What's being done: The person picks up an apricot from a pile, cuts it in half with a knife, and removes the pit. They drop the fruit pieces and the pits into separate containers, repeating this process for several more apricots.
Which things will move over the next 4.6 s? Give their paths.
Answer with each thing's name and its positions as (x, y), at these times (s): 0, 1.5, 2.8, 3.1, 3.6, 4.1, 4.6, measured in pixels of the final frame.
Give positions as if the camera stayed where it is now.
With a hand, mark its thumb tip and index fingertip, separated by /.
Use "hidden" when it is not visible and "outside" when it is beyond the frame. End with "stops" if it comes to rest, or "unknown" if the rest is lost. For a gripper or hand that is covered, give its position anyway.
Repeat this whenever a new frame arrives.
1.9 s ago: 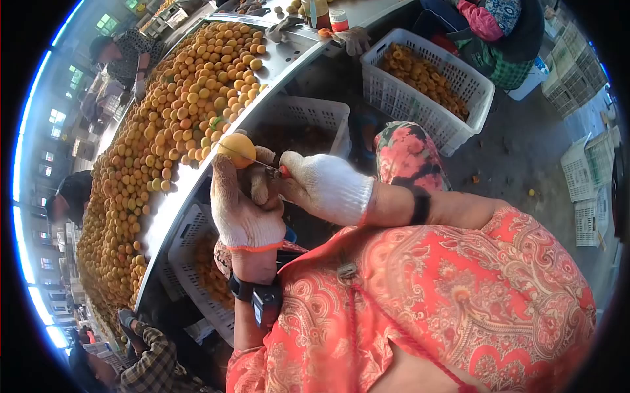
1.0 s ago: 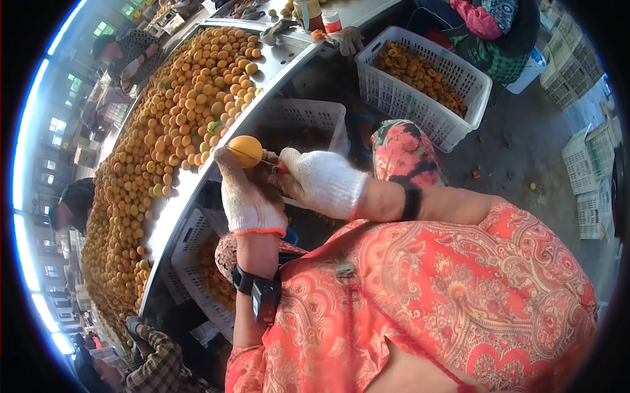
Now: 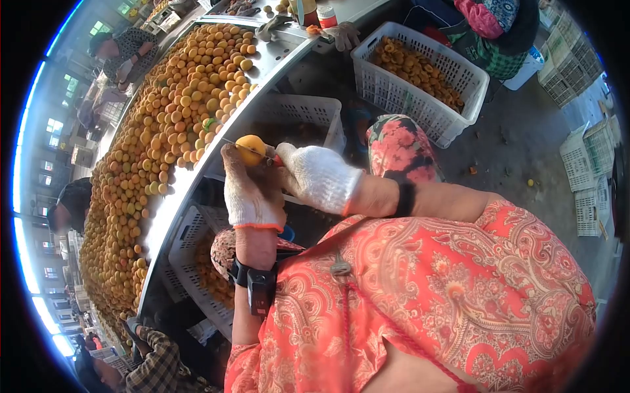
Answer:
curved knife with red handle: (269, 159) (236, 128) (268, 88) (257, 89) (305, 56) (327, 54) (313, 68)
orange-yellow apricot: (250, 150) hidden (258, 168) (261, 181) (281, 188) (288, 178) (294, 146)
left hand: (221, 147)/(247, 140) (225, 143)/(254, 129) (236, 150)/(271, 152) (236, 159)/(263, 147) (266, 168)/(285, 164) (296, 165)/(295, 160) (303, 146)/(291, 137)
right hand: (273, 176)/(280, 161) (238, 148)/(255, 144) (259, 107)/(264, 116) (241, 117)/(252, 121) (261, 68)/(262, 90) (293, 54)/(307, 89) (286, 75)/(295, 89)

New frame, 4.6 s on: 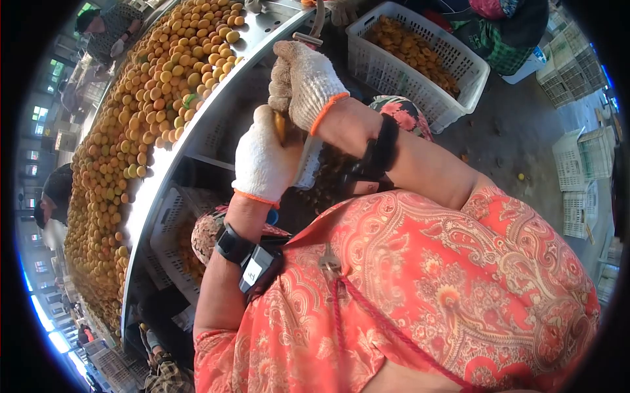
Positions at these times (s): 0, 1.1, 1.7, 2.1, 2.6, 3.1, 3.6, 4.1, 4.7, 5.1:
curved knife with red handle: (308, 39) (271, 73) (247, 102) (201, 148) (240, 131) (263, 138) (280, 130) (279, 131) (272, 124) (245, 118)
orange-yellow apricot: (281, 128) (197, 174) (154, 260) (159, 270) (166, 281) hidden hidden hidden hidden hidden
greenish-yellow apricot: hidden hidden hidden hidden hidden hidden hidden (141, 174) (152, 143) (165, 144)
left hand: (291, 128)/(278, 117) (192, 157)/(202, 153) (144, 247)/(142, 236) (204, 192)/(203, 184) (159, 270)/(158, 266) (154, 264)/(150, 262) (133, 195)/(134, 194) (141, 171)/(129, 166) (153, 145)/(149, 135) (162, 157)/(164, 127)
right hand: (275, 46)/(285, 62) (254, 90)/(266, 93) (239, 117)/(249, 121) (197, 173)/(196, 168) (238, 151)/(242, 152) (263, 153)/(267, 152) (278, 142)/(283, 142) (276, 142)/(284, 139) (270, 135)/(279, 134) (255, 123)/(250, 130)

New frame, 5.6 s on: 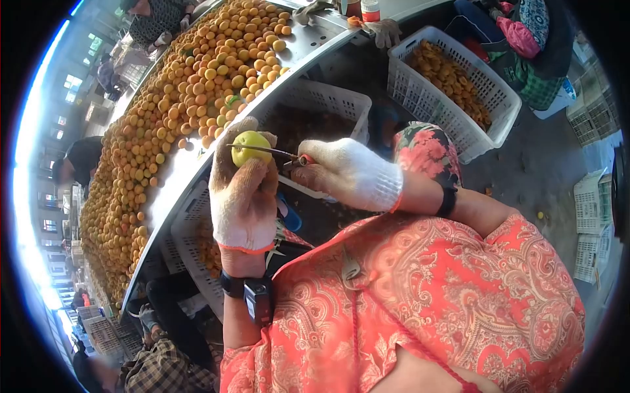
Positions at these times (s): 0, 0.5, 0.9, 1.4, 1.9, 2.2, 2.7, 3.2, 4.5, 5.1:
curved knife with red handle: (293, 158) (295, 160) (295, 158) (291, 151) (296, 152) (299, 146) (300, 145) (299, 146) (320, 95) (302, 101)
greenish-yellow apricot: (251, 150) (255, 148) (256, 148) (266, 134) (269, 132) (279, 126) (277, 126) (276, 129) (308, 147) hidden
left hand: (259, 163)/(251, 124) (265, 163)/(254, 123) (263, 157)/(250, 121) (240, 136)/(272, 111) (234, 133)/(268, 112) (267, 129)/(287, 115) (251, 128)/(286, 116) (253, 127)/(282, 123) (291, 141)/(309, 132) (280, 136)/(302, 124)
right hand: (295, 178)/(313, 172) (295, 180)/(313, 172) (296, 177)/(311, 166) (297, 169)/(300, 147) (301, 171)/(306, 152) (305, 164)/(308, 145) (304, 161)/(311, 142) (303, 161)/(316, 149) (295, 111)/(319, 114) (288, 122)/(304, 124)

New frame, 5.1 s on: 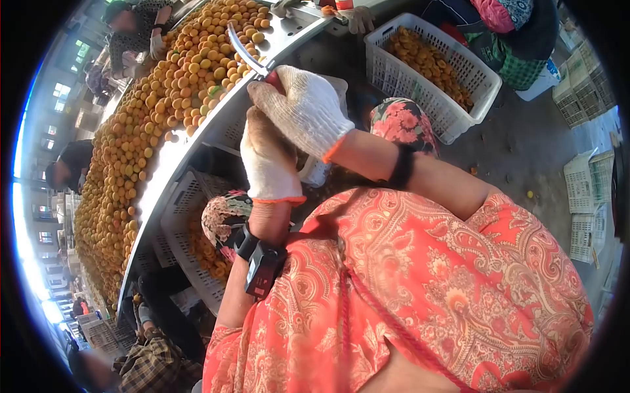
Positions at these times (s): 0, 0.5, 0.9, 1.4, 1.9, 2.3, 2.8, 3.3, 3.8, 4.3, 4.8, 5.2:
curved knife with red handle: (266, 73) (247, 113) (252, 136) (255, 157) (246, 102) (287, 62) (261, 83) (303, 48) (294, 57) (299, 29) (311, 28) (300, 33)
greenish-yellow apricot: hidden hidden hidden hidden (294, 151) (283, 119) (268, 147) (258, 145) (259, 150) (272, 149) (276, 151) (277, 149)
left hand: (248, 105)/(269, 96) (257, 126)/(290, 124) (264, 134)/(294, 137) (283, 137)/(307, 149) (313, 138)/(315, 149) (254, 119)/(290, 114) (259, 129)/(278, 134) (253, 135)/(261, 117) (264, 136)/(271, 129) (274, 135)/(282, 132) (274, 132)/(281, 147) (279, 128)/(288, 142)
right hand: (253, 90)/(270, 94) (256, 128)/(263, 118) (260, 146)/(264, 132) (269, 165)/(267, 150) (255, 123)/(255, 117) (273, 73)/(269, 84) (253, 103)/(268, 96) (244, 69)/(265, 89) (242, 95)/(253, 108) (244, 31)/(266, 67) (262, 23)/(283, 63) (264, 32)/(285, 67)

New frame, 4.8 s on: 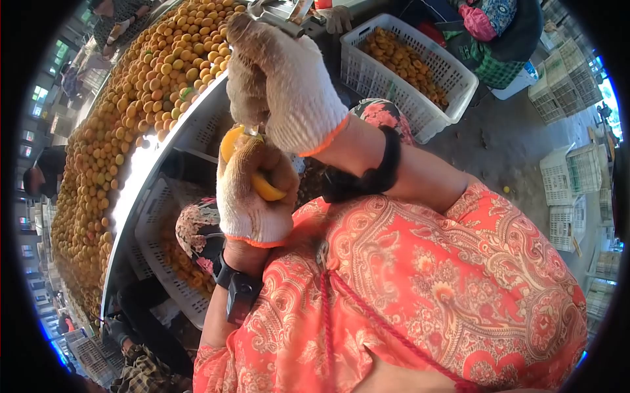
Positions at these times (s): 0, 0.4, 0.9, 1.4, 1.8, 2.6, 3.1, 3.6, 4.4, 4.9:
curved knife with red handle: (290, 25) (278, 31) (269, 47) (251, 48) (276, 34) (330, 10) (320, 11) (318, 21) (312, 21) (294, 31)
greenish-yellow apricot: (248, 160) (250, 158) (261, 166) (267, 141) (276, 165) (248, 141) (263, 153) (273, 155) (281, 155) (276, 155)
left hand: (246, 140)/(254, 156) (252, 136)/(261, 150) (294, 172)/(283, 172) (286, 151)/(268, 131) (295, 162)/(297, 150) (266, 136)/(262, 115) (267, 143)/(276, 133) (283, 141)/(294, 147) (283, 149)/(296, 142) (300, 152)/(296, 139)
right hand: (236, 18)/(258, 64) (238, 29)/(260, 68) (229, 61)/(249, 82) (213, 66)/(229, 90) (213, 24)/(251, 76) outside/(279, 22) outside/(263, 23) (276, 10)/(273, 49) (272, 20)/(277, 52) (262, 35)/(267, 63)

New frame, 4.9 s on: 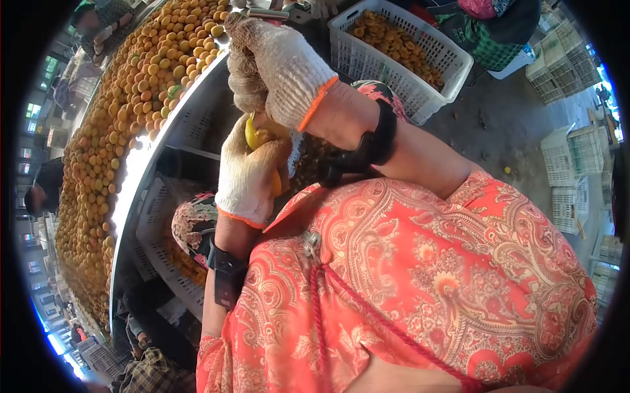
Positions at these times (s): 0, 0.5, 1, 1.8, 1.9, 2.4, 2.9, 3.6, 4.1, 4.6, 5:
curved knife with red handle: (270, 15) (268, 27) outside (286, 8) (285, 11) (268, 19) (205, 84) (264, 80) (264, 103) (211, 93) (202, 123)
greenish-yellow apricot: (261, 142) (264, 155) (249, 138) (251, 139) (249, 135) (231, 128) (199, 136) hidden hidden hidden hidden
orange blushed apricot: hidden hidden hidden hidden hidden hidden hidden hidden (154, 137) (155, 106) (163, 118)
left hand: (285, 137)/(281, 124) (283, 158)/(285, 136) (271, 134)/(267, 126) (273, 136)/(271, 125) (270, 136)/(268, 122) (237, 129)/(251, 113) (210, 127)/(204, 112) (112, 253)/(110, 251) (154, 136)/(149, 134) (153, 111)/(156, 95) (166, 129)/(164, 105)
right hand: (238, 22)/(244, 49) (234, 32)/(253, 62) outside/(238, 27) (246, 9)/(264, 47) (246, 8)/(271, 47) (236, 12)/(261, 43) (191, 116)/(197, 108) (262, 93)/(265, 97) (264, 114)/(269, 118) (210, 102)/(214, 108) (202, 141)/(222, 131)

